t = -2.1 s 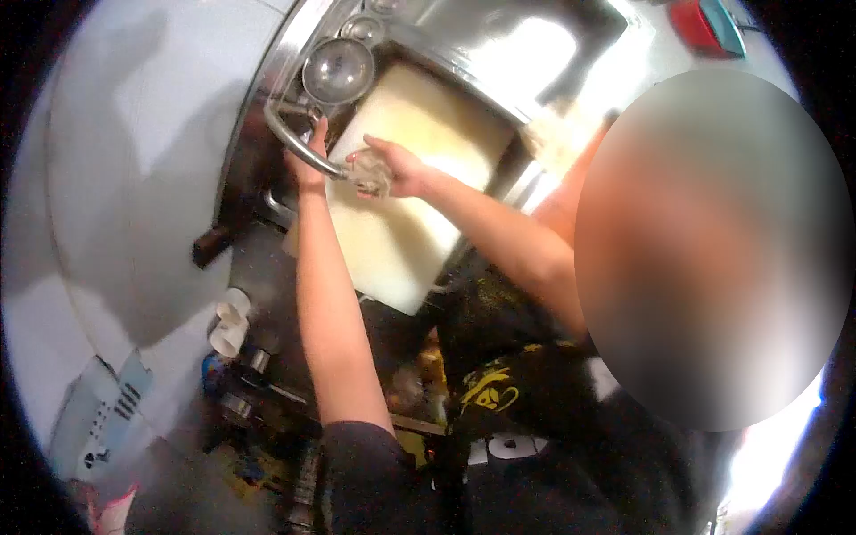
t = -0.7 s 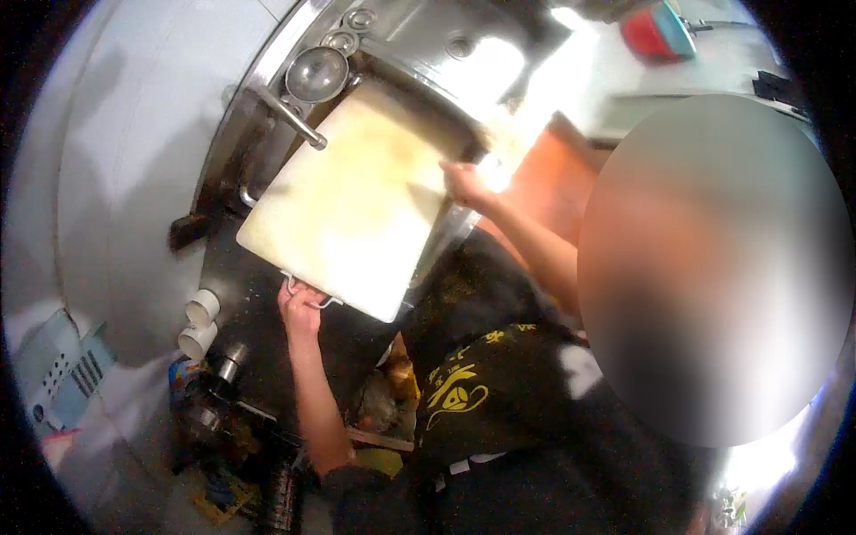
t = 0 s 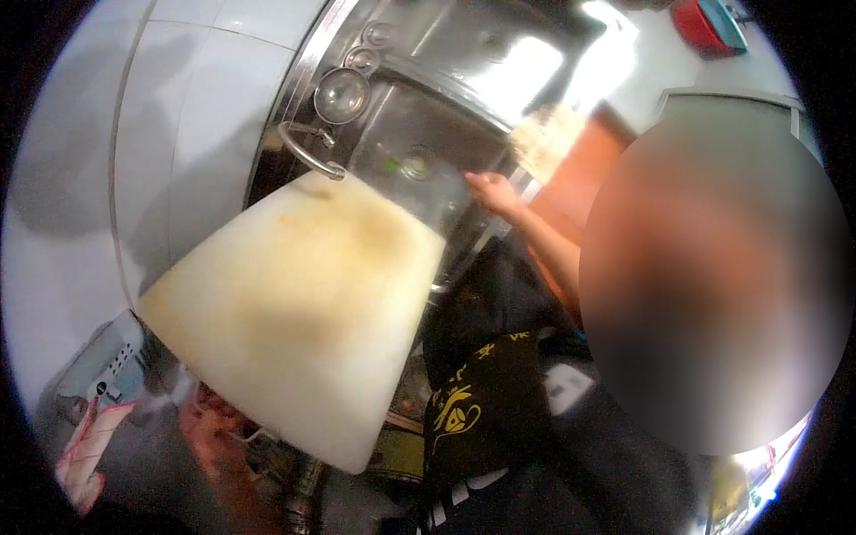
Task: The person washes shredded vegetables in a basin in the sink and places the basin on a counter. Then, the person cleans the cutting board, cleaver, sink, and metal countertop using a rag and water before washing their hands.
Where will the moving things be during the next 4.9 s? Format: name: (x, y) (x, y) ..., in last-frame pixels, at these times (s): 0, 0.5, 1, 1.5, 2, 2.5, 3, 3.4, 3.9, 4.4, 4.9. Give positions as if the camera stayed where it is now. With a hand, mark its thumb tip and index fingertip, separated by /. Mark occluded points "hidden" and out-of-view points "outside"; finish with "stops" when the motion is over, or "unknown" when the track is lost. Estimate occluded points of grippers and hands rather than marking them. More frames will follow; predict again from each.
cream plastic cutting board: (308, 305) (226, 297) (189, 224) (178, 213) (206, 110) stops
beige cleaning rag: (476, 195) (481, 203) (494, 200) (497, 198) (465, 177) (389, 212) (307, 237) (259, 216) (255, 248) (269, 250) (281, 258)
left hand: (215, 405)/(203, 372) (133, 375)/(118, 346) (88, 279)/(85, 252) (73, 249)/(69, 238) (140, 323)/(139, 327) (393, 351)/(394, 350) (400, 376)/(401, 371) (418, 399)/(423, 396) (414, 394)/(416, 390) (410, 388)/(411, 385) (415, 398)/(416, 394)
right hand: (470, 174)/(478, 193) (468, 180)/(477, 193) (479, 178)/(487, 191) (481, 182)/(487, 188) (452, 168)/(449, 156) (402, 205)/(400, 205) (310, 240)/(303, 232) (263, 221)/(263, 209) (259, 249)/(251, 250) (277, 244)/(263, 251) (297, 272)/(286, 256)

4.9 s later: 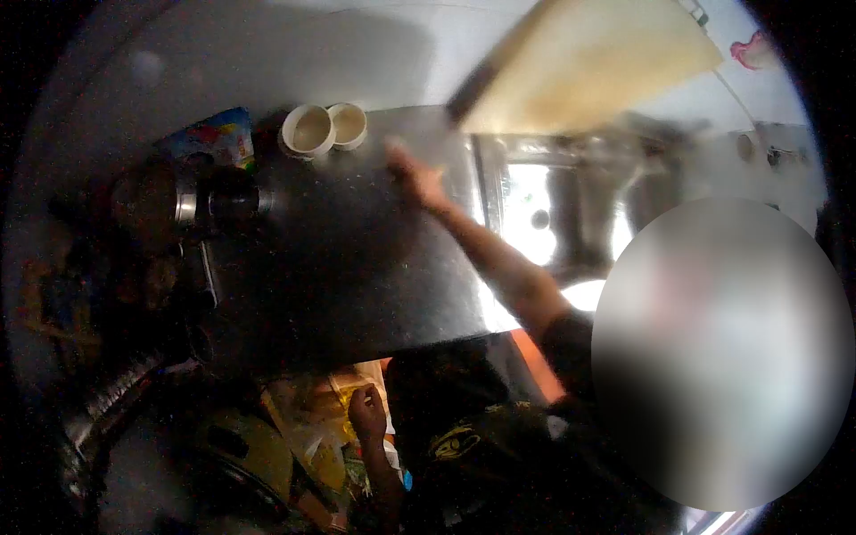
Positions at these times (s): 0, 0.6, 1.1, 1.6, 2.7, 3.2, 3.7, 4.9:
beige cleaning rag: (397, 150) (352, 162) (317, 232) (312, 181) (290, 276) (321, 282) (263, 233) (344, 278)
small stainless steel cup: (241, 197) (241, 197) (241, 197) (247, 223) (283, 346) (281, 167) (298, 150) (298, 150)
left hand: (374, 391)/(372, 387) (375, 393)/(374, 389) (289, 289)/(282, 283) (244, 240)/(240, 239) (282, 374)/(279, 365) (271, 184)/(270, 193) (296, 341)/(301, 340) (248, 251)/(226, 232)
right hand: (397, 175)/(396, 153) (355, 183)/(344, 166) (331, 245)/(314, 227) (323, 200)/(314, 179) (309, 276)/(296, 270) (346, 289)/(323, 286) (277, 235)/(262, 231) (371, 269)/(351, 275)

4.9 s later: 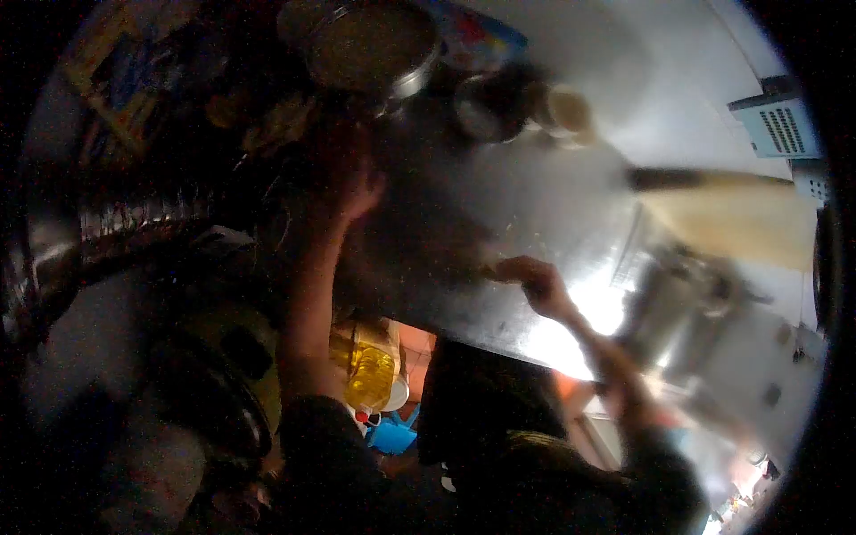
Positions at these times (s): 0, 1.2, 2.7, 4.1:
beige cleaning rag: (492, 270) (377, 230) (508, 267) (504, 214)
left hand: (385, 176)/(373, 141) (347, 342)/(354, 337) (437, 277)/(435, 261) (491, 227)/(504, 209)
right hand: (525, 277)/(504, 272) (388, 231)/(367, 227) (537, 265)/(519, 265) (603, 356)/(602, 343)

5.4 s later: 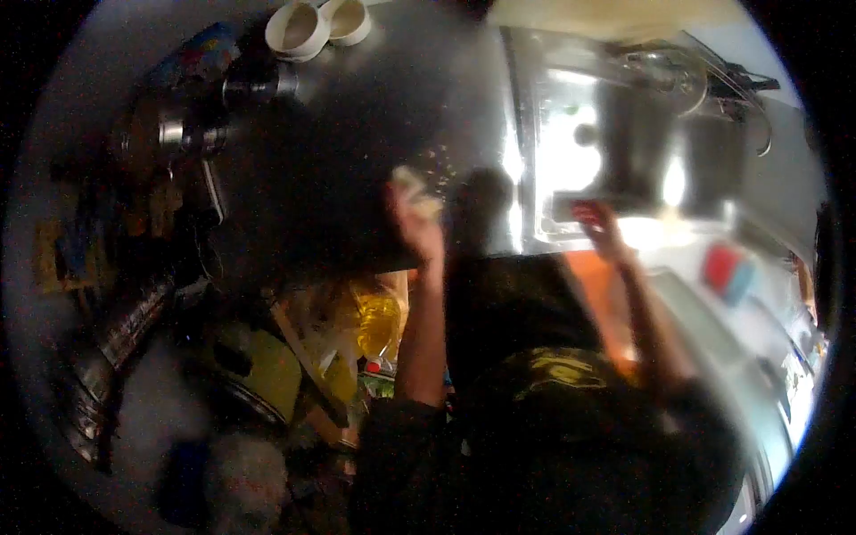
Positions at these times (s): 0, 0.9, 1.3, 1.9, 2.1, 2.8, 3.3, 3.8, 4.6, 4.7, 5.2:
beige cleaning rag: (416, 193) (472, 174) (400, 173) (465, 172) (468, 191) (479, 205) (553, 198) (372, 231) (555, 198) (520, 214) (468, 229)
left hand: (420, 201)/(400, 183) (451, 183)/(474, 178) (383, 176)/(388, 157) (451, 189)/(467, 176) (455, 205)/(469, 191) (490, 217)/(482, 195) (537, 184)/(541, 172) (371, 237)/(357, 217) (545, 188)/(553, 186) (501, 206)/(513, 197) (458, 236)/(457, 205)
right hand: (584, 220)/(576, 207) (596, 247)/(593, 235) (591, 240)/(585, 230) (583, 245)/(579, 234) (587, 245)/(584, 234) (604, 244)/(601, 233) (627, 243)/(623, 232) (606, 235)/(602, 224) (598, 235)/(594, 227) (590, 242)/(589, 229) (567, 280)/(566, 271)

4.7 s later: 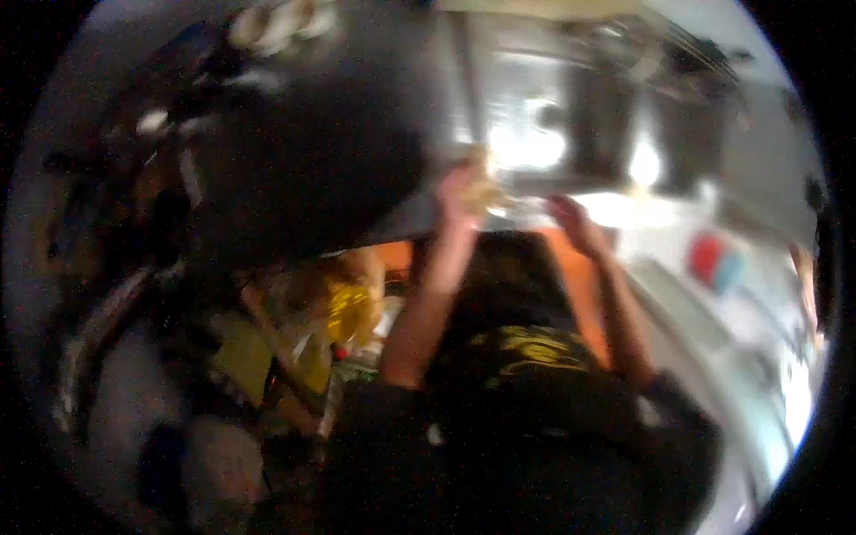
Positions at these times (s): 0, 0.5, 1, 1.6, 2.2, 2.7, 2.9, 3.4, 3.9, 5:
beige cleaning rag: (480, 185) (427, 200) (505, 195) (513, 172) (450, 196) (452, 155) (502, 145) (532, 114) (547, 85) (553, 83)
metal faucet handle: hidden hidden hidden hidden hidden hidden hidden (525, 32) (552, 27) (552, 27)
left hand: (460, 176)/(473, 169) (417, 206)/(417, 177) (524, 215)/(514, 192) (506, 180)/(496, 154) (434, 216)/(426, 186) (436, 164)/(435, 140) (494, 145)/(488, 121) (517, 99)/(524, 94) (544, 70)/(541, 63) (554, 83)/(547, 71)
right hand: (555, 213)/(553, 200) (533, 253)/(532, 245) (614, 230)/(610, 218) (598, 229)/(589, 218) (522, 174)/(520, 149) (544, 155)/(544, 129) (564, 104)/(575, 74) (517, 47)/(520, 23) (610, 129)/(603, 122) (578, 119)/(575, 112)

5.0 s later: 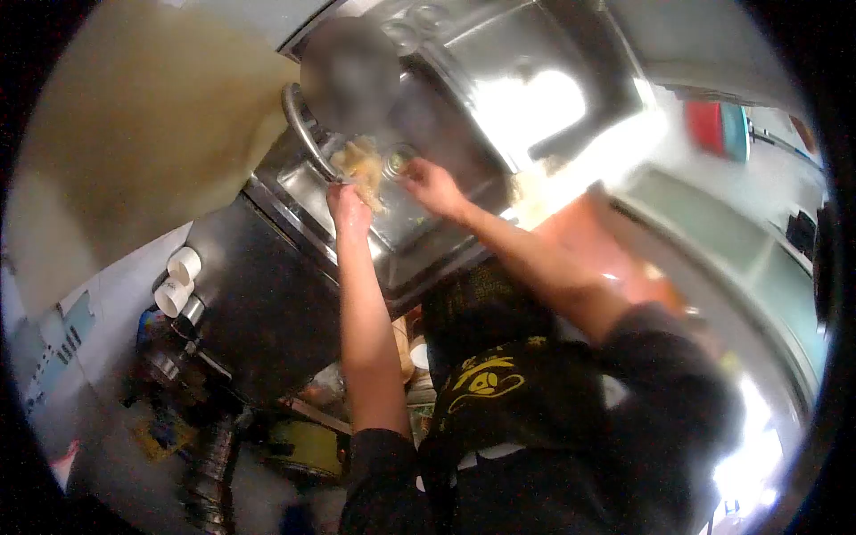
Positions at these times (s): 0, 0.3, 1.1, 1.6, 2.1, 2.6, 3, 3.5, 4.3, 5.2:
beige cleaning rag: (360, 170) (372, 171) (355, 180) (360, 171) (355, 184) (369, 166) (361, 160) (360, 182) (374, 190) (362, 181)
left hand: (358, 174)/(350, 160) (374, 174)/(370, 165) (335, 169)/(350, 161) (327, 162)/(346, 150) (344, 164)/(356, 160) (353, 148)/(373, 144) (362, 161)/(353, 148) (321, 172)/(324, 170) (356, 180)/(359, 173) (353, 154)/(369, 150)
right hand: (405, 183)/(403, 173) (373, 153)/(367, 159) (361, 155)/(347, 165) (377, 140)/(373, 142) (347, 175)/(357, 181) (363, 148)/(374, 160) (378, 132)/(349, 148) (374, 163)/(377, 159) (390, 184)/(385, 168) (361, 152)/(371, 167)

